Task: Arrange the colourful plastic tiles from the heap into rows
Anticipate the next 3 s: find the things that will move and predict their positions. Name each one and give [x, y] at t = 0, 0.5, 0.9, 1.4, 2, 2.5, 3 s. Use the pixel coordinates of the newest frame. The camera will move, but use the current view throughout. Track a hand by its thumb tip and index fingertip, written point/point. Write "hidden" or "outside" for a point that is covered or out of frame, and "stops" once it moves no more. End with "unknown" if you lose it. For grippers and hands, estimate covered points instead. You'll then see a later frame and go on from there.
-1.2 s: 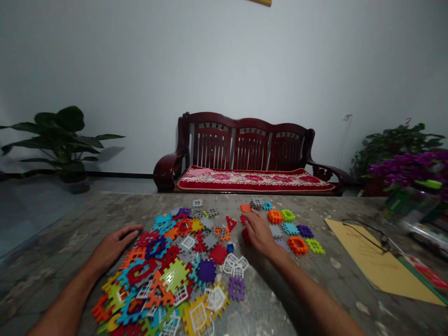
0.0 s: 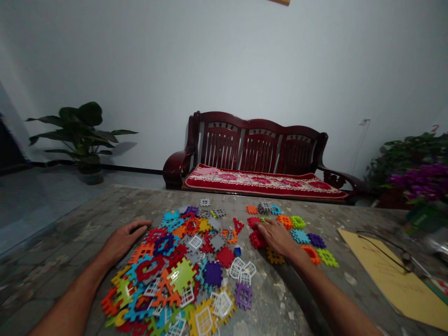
stack of red window tiles: [257, 239] [257, 239] [258, 238] [254, 234] [252, 229] stops
right hand: [258, 225]/[254, 228] [255, 222]/[250, 223] [260, 242]/[256, 226] [256, 240]/[252, 232] [276, 247]/[272, 239] [275, 259]/[270, 243] [280, 252]/[276, 240]

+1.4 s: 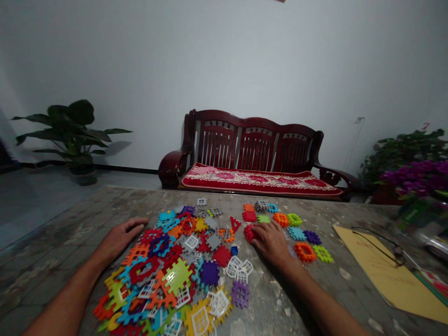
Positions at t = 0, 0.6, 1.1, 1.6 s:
right hand: [253, 238]/[249, 230] [273, 245]/[269, 237] [271, 257]/[267, 241] [277, 250]/[273, 238]

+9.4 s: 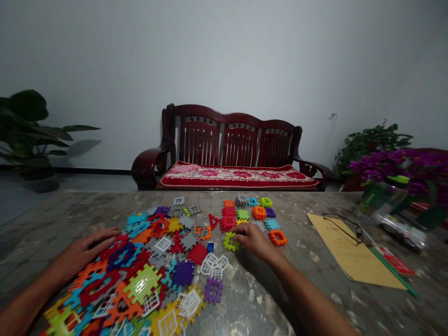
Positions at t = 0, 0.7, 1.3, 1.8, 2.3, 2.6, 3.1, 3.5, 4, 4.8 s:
left hand: [114, 238]/[120, 235] [114, 238]/[121, 233] [116, 237]/[122, 235] [119, 237]/[121, 239] [119, 231]/[125, 228] stops
right hand: [229, 238]/[225, 234] [232, 251]/[224, 252] [223, 231]/[223, 214] [213, 240]/[207, 226] [188, 266]/[182, 251] [193, 252]/[191, 237] [194, 244]/[195, 232] [261, 235]/[258, 220] [275, 237]/[282, 224] [280, 238]/[284, 226]

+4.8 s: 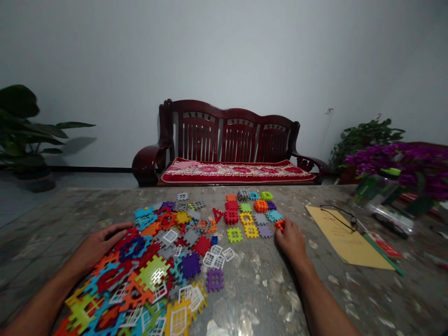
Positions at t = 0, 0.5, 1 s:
right hand: [281, 229]/[284, 218] [281, 230]/[283, 223] [281, 220]/[286, 212]

